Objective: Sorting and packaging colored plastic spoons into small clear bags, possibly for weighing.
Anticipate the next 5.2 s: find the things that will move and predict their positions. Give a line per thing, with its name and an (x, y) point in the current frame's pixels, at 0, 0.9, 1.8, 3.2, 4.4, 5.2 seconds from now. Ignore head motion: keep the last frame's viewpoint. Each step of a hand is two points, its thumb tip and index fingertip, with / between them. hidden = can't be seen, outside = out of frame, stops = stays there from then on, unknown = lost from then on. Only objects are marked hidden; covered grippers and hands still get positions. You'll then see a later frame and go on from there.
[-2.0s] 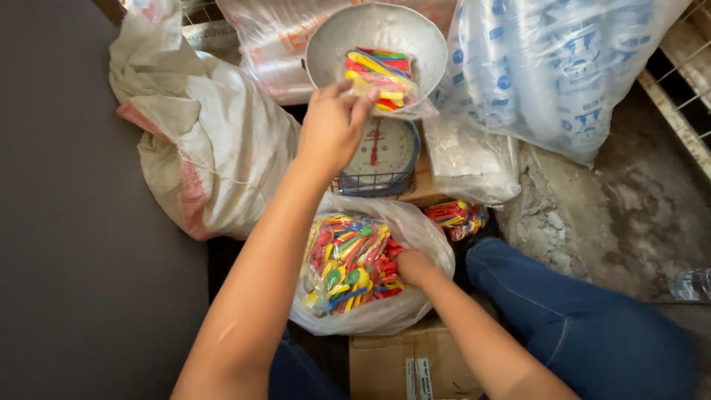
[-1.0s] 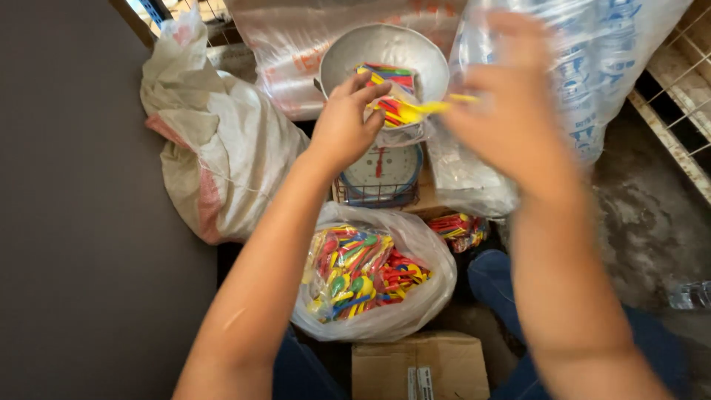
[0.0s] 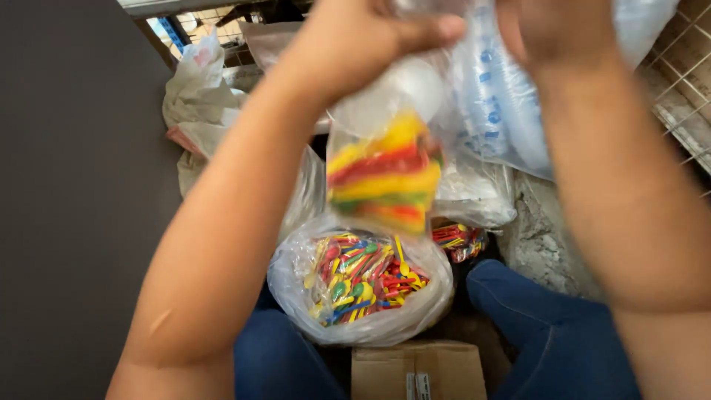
small clear bag of colored spoons: (383, 172) (438, 267) (359, 261) (398, 197) (405, 268) (441, 258)
left hand: (454, 31)/(438, 29) (390, 205)/(409, 181) (443, 242)/(460, 259) (415, 225)/(409, 205) (403, 219)/(396, 217) (420, 248)/(406, 212)
right hand: (446, 99)/outside (407, 231)/(407, 246) (445, 212)/(432, 212) (420, 222)/(410, 214) (415, 228)/(407, 240) (462, 215)/(458, 226)

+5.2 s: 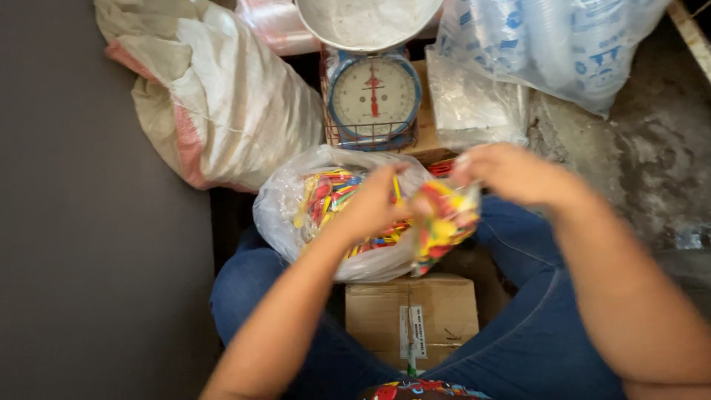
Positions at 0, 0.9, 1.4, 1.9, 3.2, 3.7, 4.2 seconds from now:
small clear bag of colored spoons: (444, 222) (484, 171) (485, 169) (491, 174) stops
small clear bag of colored spoons: hidden (343, 231) (339, 231) hidden (356, 6) stops
left hand: (420, 209)/(404, 166) (349, 232)/(349, 215) (339, 225)/(336, 222) unknown
right hand: (470, 169)/(464, 182) (480, 179)/(483, 168) (484, 178)/(488, 166) (487, 187)/(495, 175) (404, 212)/(410, 210) (398, 222)/(400, 222) (397, 229)/(401, 224)

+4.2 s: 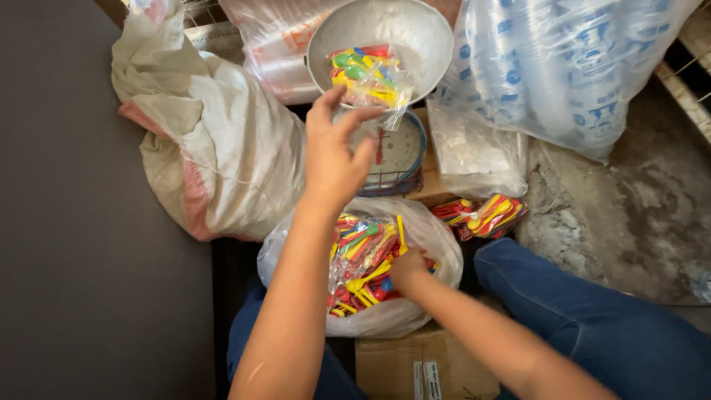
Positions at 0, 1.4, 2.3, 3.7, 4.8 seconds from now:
small clear bag of colored spoons: (369, 77) (366, 97) (372, 100) outside outside
left hand: (364, 136)/(372, 112) (359, 104)/(350, 85) (355, 101)/(347, 64) (589, 282)/(535, 232) outside
right hand: (398, 273)/(402, 268) (394, 88)/(394, 80) (373, 85)/(362, 80) (601, 290)/(484, 154) outside

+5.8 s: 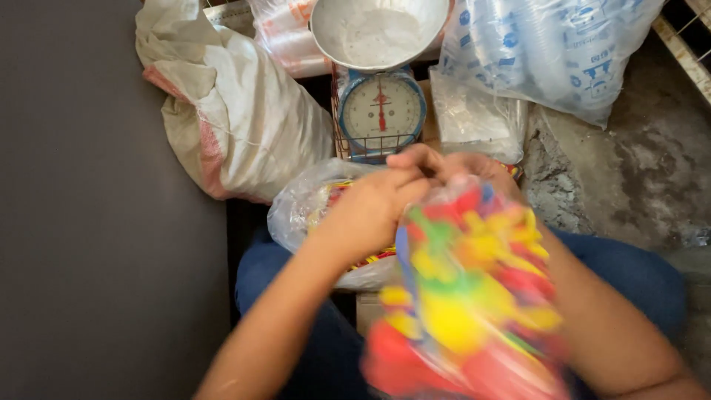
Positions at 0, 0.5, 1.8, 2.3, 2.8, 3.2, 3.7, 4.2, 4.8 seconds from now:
small clear bag of colored spoons: (467, 294) (437, 270) (425, 250) (423, 313) (442, 308) (433, 287) hidden hidden (442, 276)
left hand: (423, 209)/(429, 197) (412, 274)/(404, 264) (420, 263)/(410, 255) (410, 273)/(407, 261) (421, 256)/(416, 252) (431, 283)/(421, 248) (420, 283)/(417, 268) (418, 284)/(418, 267) (397, 264)/(379, 224)
right hand: (471, 168)/(440, 172) (433, 258)/(425, 248) (428, 253)/(426, 250) (428, 255)/(416, 259) (432, 258)/(413, 263) (420, 268)/(418, 280) (411, 290)/(420, 295) (411, 294)/(421, 297) (455, 251)/(446, 248)

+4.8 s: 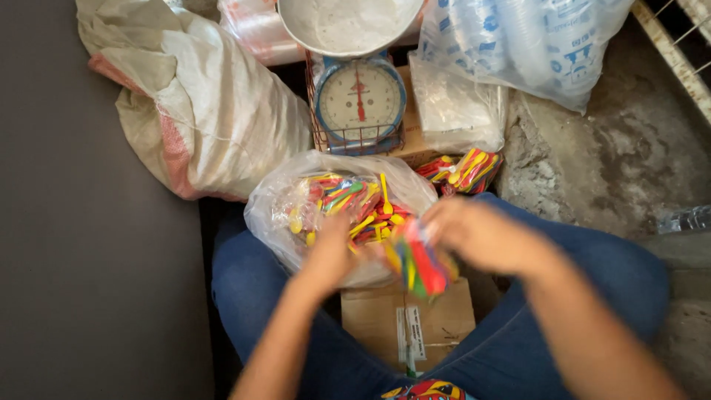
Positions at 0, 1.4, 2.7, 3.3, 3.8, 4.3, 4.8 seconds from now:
small clear bag of colored spoons: (420, 259) (470, 150) stops
larger clear bag of red and yellow spoons: hidden (393, 195) (377, 196) (369, 192) (366, 190) (357, 189) (345, 197)
left hand: (378, 249)/(358, 210) (347, 214)/(353, 197) (309, 215)/(295, 199) (322, 212)/(311, 195) (335, 182)/(321, 173) (354, 162)/(347, 160) (320, 174)/(317, 158)
right hand: (435, 234)/(426, 232) (439, 171)/(432, 164) (467, 177)/(457, 173) (462, 178)/(457, 168) (419, 177)/(411, 155) (331, 207)/(353, 155) (368, 176)/(367, 168)

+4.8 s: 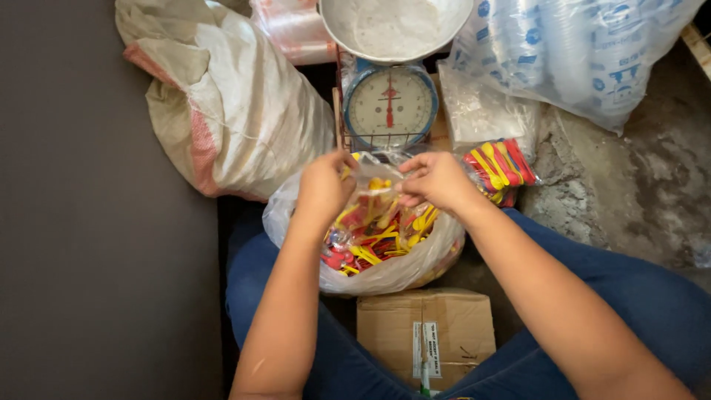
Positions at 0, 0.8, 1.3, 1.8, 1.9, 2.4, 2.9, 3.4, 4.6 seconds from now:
larger clear bag of red and yellow spoons: (375, 202) (374, 204) (377, 198) (384, 213) (386, 214) (393, 215) (390, 197) (394, 164) (403, 147)
left hand: (352, 177)/(351, 161) (356, 182)/(342, 161) (339, 181)/(346, 171) (363, 187)/(368, 165) (360, 185)/(366, 165) (369, 187)/(377, 169) (366, 173)/(357, 151) (373, 160)/(379, 145) (371, 172)/(377, 135)
right hand: (401, 182)/(399, 174) (362, 179)/(364, 161) (383, 172)/(382, 165) (372, 201)/(369, 200) (374, 201)/(366, 200) (375, 198)/(362, 196) (383, 211)/(382, 191) (403, 167)/(399, 138) (423, 155)/(411, 136)

